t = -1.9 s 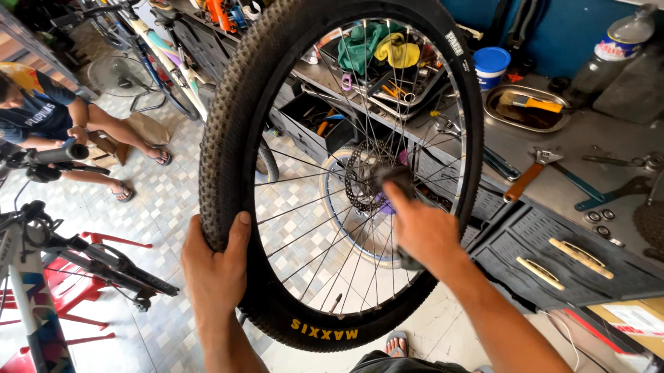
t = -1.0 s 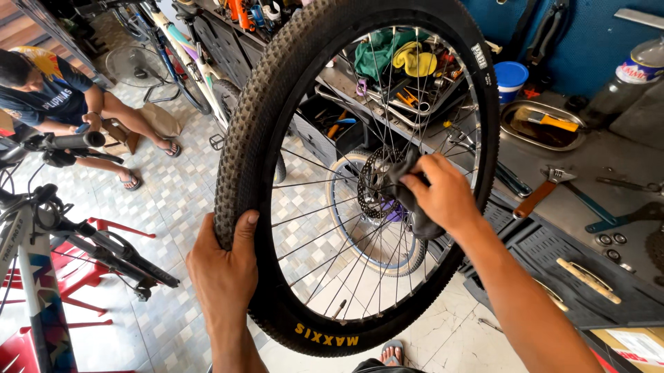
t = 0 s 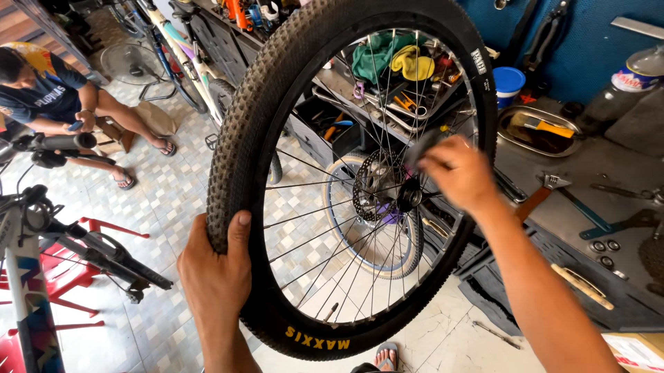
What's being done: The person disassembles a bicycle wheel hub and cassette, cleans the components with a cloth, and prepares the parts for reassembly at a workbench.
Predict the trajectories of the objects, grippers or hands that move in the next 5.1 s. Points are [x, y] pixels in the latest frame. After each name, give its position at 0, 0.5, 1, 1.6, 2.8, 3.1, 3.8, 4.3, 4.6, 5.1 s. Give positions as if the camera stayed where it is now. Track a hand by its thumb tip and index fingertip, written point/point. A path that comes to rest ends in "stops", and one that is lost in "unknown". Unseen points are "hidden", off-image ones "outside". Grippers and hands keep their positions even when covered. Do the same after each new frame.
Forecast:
dark cleaning cloth: [425, 161] [420, 160] [427, 171] [438, 191] [425, 226] [410, 224] [391, 246] [375, 281] [377, 278] [361, 259]
left hand: [244, 212]/[225, 225] [241, 211]/[226, 229] [241, 210]/[224, 230] [240, 208]/[222, 234] [235, 206]/[219, 234] [235, 202]/[220, 227] [239, 202]/[224, 228] [240, 199]/[224, 225] [240, 199]/[224, 227] [248, 201]/[231, 225]
right hand: [430, 163]/[433, 152] [419, 161]/[418, 154] [423, 167]/[425, 163] [443, 179]/[444, 178] [417, 214]/[424, 214] [400, 226]/[407, 225] [386, 246]/[395, 243] [377, 278]/[385, 275] [376, 275]/[382, 272] [365, 263]/[365, 261]

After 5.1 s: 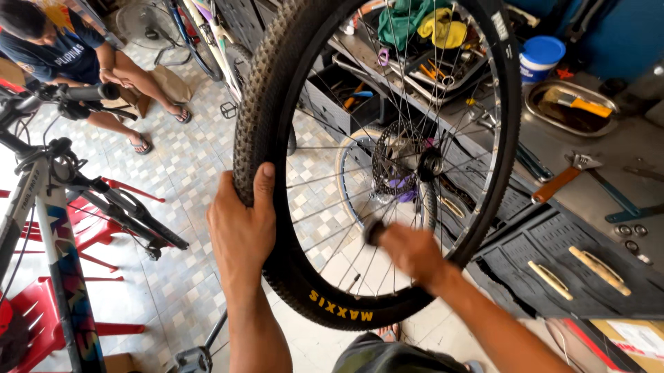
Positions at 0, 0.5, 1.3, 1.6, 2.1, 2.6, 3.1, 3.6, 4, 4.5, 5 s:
Maxxis bicycle wheel with disc rotor: [381, 148] [383, 152] [378, 154] [304, 260] [337, 230] [379, 136] [384, 153] [373, 156] [380, 158] [381, 156] [376, 150]
dark cleaning cloth: [376, 234] [399, 221] [556, 294] [569, 351] [437, 348] [441, 299] [507, 313] [614, 291] [566, 283] [480, 182] [480, 258]
left hand: [268, 165]/[249, 189] [273, 170]/[253, 193] [264, 204]/[229, 171] [306, 237]/[316, 209] [253, 221]/[278, 210] [258, 157]/[264, 134] [269, 176]/[258, 166] [261, 183]/[250, 173] [277, 185]/[259, 166] [282, 181]/[258, 153] [271, 181]/[246, 150]
right hand: [380, 239]/[380, 236] [396, 211]/[393, 201] [589, 267]/[591, 261] [589, 313]/[587, 316] [444, 306]/[434, 324] [473, 262]/[446, 260] [509, 298]/[511, 291] [660, 283]/outside [545, 245]/[543, 210] [501, 200]/[474, 183] [470, 208]/[457, 194]

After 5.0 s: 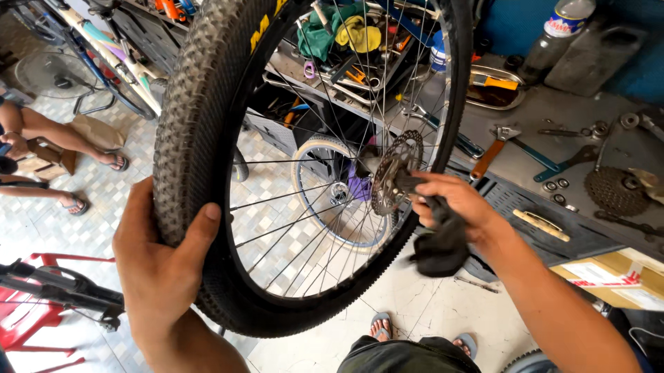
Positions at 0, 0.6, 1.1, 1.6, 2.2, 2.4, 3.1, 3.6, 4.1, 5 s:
Maxxis bicycle wheel with disc rotor: [316, 155] [315, 158] [278, 155] [269, 208] [282, 238] [285, 240] [284, 242] [293, 239] [289, 228] [277, 232]
dark cleaning cloth: [438, 236] [428, 249] [536, 168] hidden hidden hidden hidden hidden hidden hidden
blue grease tub lid: [441, 41] [441, 41] [441, 41] [441, 41] [441, 41] [441, 41] [462, 40] [461, 41] outside [439, 78]
left hand: [214, 208]/[180, 180] [215, 207]/[182, 176] [169, 231]/[146, 213] [137, 274]/[117, 267] [132, 302]/[113, 304] [131, 302]/[115, 305] [136, 286]/[126, 296] [149, 290]/[149, 305] [149, 269]/[146, 286] [148, 257]/[127, 258]
right hand: [420, 191]/[406, 181] [411, 209]/[403, 185] [532, 161]/[551, 160] [505, 90]/[509, 79] [431, 37]/[440, 51] [441, 51]/[426, 28] [449, 61]/[453, 54] [450, 65]/[445, 49] [485, 7]/[483, 1] [451, 75]/[459, 50]

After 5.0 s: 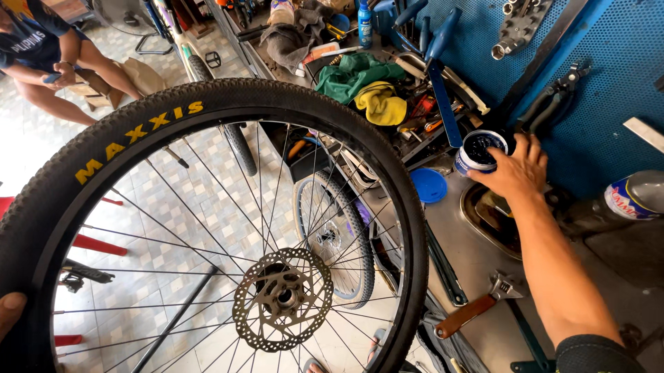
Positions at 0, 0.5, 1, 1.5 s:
Maxxis bicycle wheel with disc rotor: [213, 275] [221, 273] [240, 258] [281, 285]
left hand: [47, 276]/[41, 262] [40, 281]/[35, 276] [57, 255]/[40, 248] [112, 277]/[111, 271]
right hand: [469, 176]/[491, 151] [470, 181]/[491, 154] [424, 273]/[437, 235] [357, 327]/[365, 313]

